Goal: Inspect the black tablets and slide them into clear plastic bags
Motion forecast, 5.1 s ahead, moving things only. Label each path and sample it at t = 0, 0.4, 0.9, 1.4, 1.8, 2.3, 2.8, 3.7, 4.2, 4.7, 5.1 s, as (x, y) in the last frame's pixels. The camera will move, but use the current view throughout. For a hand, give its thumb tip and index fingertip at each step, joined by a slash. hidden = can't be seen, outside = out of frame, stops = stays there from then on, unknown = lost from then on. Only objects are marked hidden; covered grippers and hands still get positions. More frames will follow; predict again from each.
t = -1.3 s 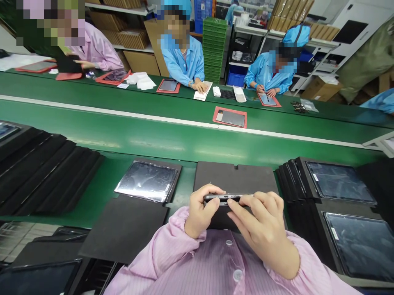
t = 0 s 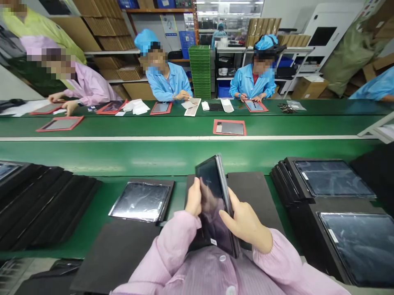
black tablet in clear film: (213, 205) (214, 214) (215, 213) (214, 212) (214, 212) (214, 211) (213, 209) (212, 181) (207, 170) (220, 230) (220, 268)
black tablet in clear film: (227, 203) (219, 214) (219, 212) (219, 212) (218, 212) (218, 210) (217, 208) (216, 181) (211, 171) (228, 227) (230, 261)
left hand: (198, 176)/(203, 182) (206, 173)/(208, 167) (208, 174)/(208, 169) (207, 174)/(208, 169) (209, 179)/(208, 168) (211, 181)/(209, 166) (210, 216)/(209, 196) (202, 152)/(212, 150) (207, 172)/(200, 157) (205, 196)/(206, 164) (206, 180)/(211, 161)
right hand: (221, 211)/(223, 187) (214, 188)/(211, 188) (210, 174)/(208, 169) (210, 174)/(208, 169) (211, 179)/(208, 168) (211, 183)/(207, 166) (222, 206)/(217, 189) (209, 150)/(206, 147) (215, 171)/(216, 155) (232, 189)/(226, 162) (224, 177)/(217, 157)

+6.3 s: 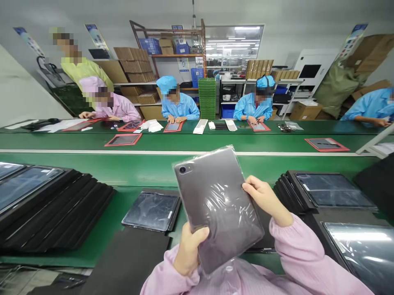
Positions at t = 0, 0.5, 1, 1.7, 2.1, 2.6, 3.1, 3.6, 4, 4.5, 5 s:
black tablet in clear film: (219, 209) (228, 207) (227, 218) (262, 209) (261, 207) (261, 207) (261, 207) (261, 207) (259, 208) (298, 209) outside
black tablet in clear film: hidden hidden (218, 221) (203, 210) (214, 202) (234, 198) (216, 194) (217, 212) (215, 213) (226, 193) (356, 179)
black foam tray: (262, 225) (262, 225) (262, 225) (262, 225) (262, 225) (262, 225) (262, 225) (262, 225) (238, 204) (315, 185) outside
left hand: (209, 228)/(210, 219) (215, 234)/(217, 223) (207, 223)/(205, 221) (193, 225)/(190, 217) (202, 224)/(202, 215) (216, 233)/(221, 223) (221, 219)/(222, 200) (213, 219)/(213, 203) (205, 217)/(197, 211) (213, 191)/(206, 187) (329, 166)/(323, 163)
right hand: (241, 183)/(248, 190) (191, 261)/(183, 283) (239, 210)/(238, 203) (243, 210)/(239, 204) (239, 190)/(252, 199) (185, 294)/outside (225, 218)/(225, 198) (224, 202)/(222, 194) (268, 205)/(269, 202) (298, 218)/(295, 206) outside

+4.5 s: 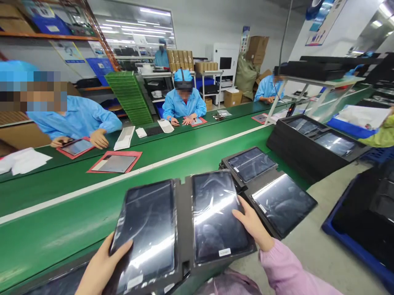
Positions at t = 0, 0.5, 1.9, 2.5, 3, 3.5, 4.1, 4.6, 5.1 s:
black tablet in clear film: (219, 215) (307, 202) hidden hidden hidden (281, 201) stops
black tablet in clear film: (147, 234) (258, 155) (253, 159) stops
black foam tray: (183, 225) (278, 175) (266, 178) stops
left hand: (132, 237)/(124, 234) (245, 148)/(242, 146) (142, 284)/(125, 276) (143, 261)/(134, 248) (142, 244)/(133, 232) (162, 249)/(160, 233) (191, 244)/(183, 228) (184, 234)/(173, 216) (178, 238)/(192, 227)
right hand: (232, 210)/(230, 195) (310, 215)/(314, 213) (163, 220)/(163, 228) (186, 268)/(175, 281) (167, 213)/(167, 220) (200, 201)/(196, 202) (209, 227)/(212, 232) (224, 231)/(216, 216) (210, 189)/(208, 188)

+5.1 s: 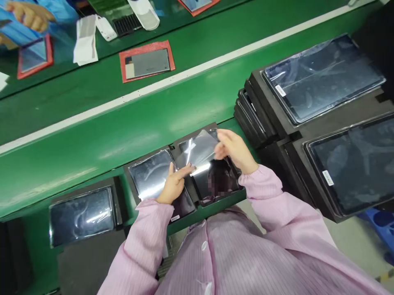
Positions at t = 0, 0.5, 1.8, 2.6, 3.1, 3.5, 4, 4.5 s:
black tablet in clear film: (159, 184) (159, 184) (137, 222) (112, 273) (143, 235) (171, 194) (153, 212) (139, 215)
black tablet in clear film: (209, 166) (212, 171) (132, 216) (107, 266) (141, 226) (160, 199) (147, 215) (132, 219)
left hand: (180, 180)/(196, 171) (196, 212)/(211, 207) (105, 253)/(119, 228) outside/(111, 256) (106, 240)/(125, 230) (138, 169)/(144, 164) (118, 170)/(119, 159) (117, 171)/(114, 160)
right hand: (221, 133)/(217, 131) (218, 161)/(222, 162) (141, 242)/(160, 207) (120, 290)/(137, 246) (165, 220)/(164, 197) (163, 206)/(164, 184) (126, 168)/(123, 155) (120, 170)/(122, 159)

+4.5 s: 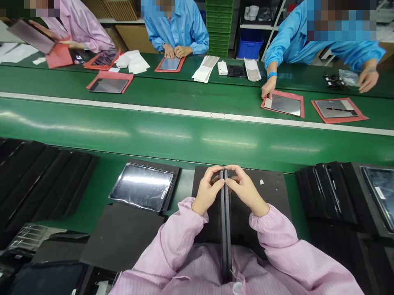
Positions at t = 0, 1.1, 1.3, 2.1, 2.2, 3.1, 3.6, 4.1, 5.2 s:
black tablet in clear film: (228, 225) (230, 225) (229, 223) (236, 217) (234, 207) (230, 174) outside outside outside
black tablet in clear film: (223, 225) (225, 225) (225, 224) (231, 219) (229, 209) (225, 174) outside outside outside
left hand: (223, 179)/(224, 170) (228, 190)/(225, 165) (224, 196)/(220, 172) (225, 158)/(234, 154) (223, 152)/(233, 150) unknown
right hand: (226, 180)/(224, 170) (227, 191)/(222, 165) (226, 202)/(226, 172) (235, 168)/(230, 155) (234, 162)/(229, 151) (231, 183)/(230, 165) (289, 258)/(295, 213) outside/(285, 215) outside/(268, 287)

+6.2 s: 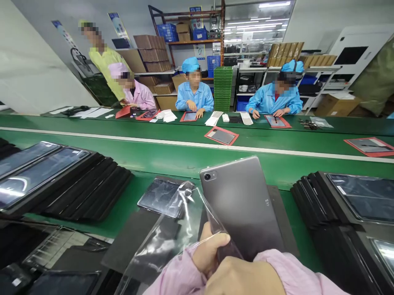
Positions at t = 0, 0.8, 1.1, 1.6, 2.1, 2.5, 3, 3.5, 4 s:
black tablet in clear film: hidden (208, 217) (210, 211) (225, 203) (247, 204) (234, 203) (226, 210) (219, 212) (232, 182)
black tablet in clear film: (241, 211) (267, 219) (273, 212) (267, 211) (267, 211) (267, 211) (267, 211) (267, 214) (298, 213)
black foam tray: (277, 220) (277, 220) (277, 220) (277, 220) (277, 220) (277, 220) (277, 220) (244, 212) (280, 199)
left hand: (229, 236)/(227, 222) (202, 220)/(199, 216) (201, 226)/(199, 214) (214, 225)/(214, 212) (229, 234)/(235, 221) (225, 222)/(226, 212) (229, 226)/(229, 205) unknown
right hand: outside (281, 209)/(272, 203) (258, 213)/(258, 201) (253, 192)/(264, 203) outside/(229, 294) (258, 214)/(260, 206) (236, 198)/(234, 191) (277, 210)/(276, 207) (314, 225)/(313, 213)

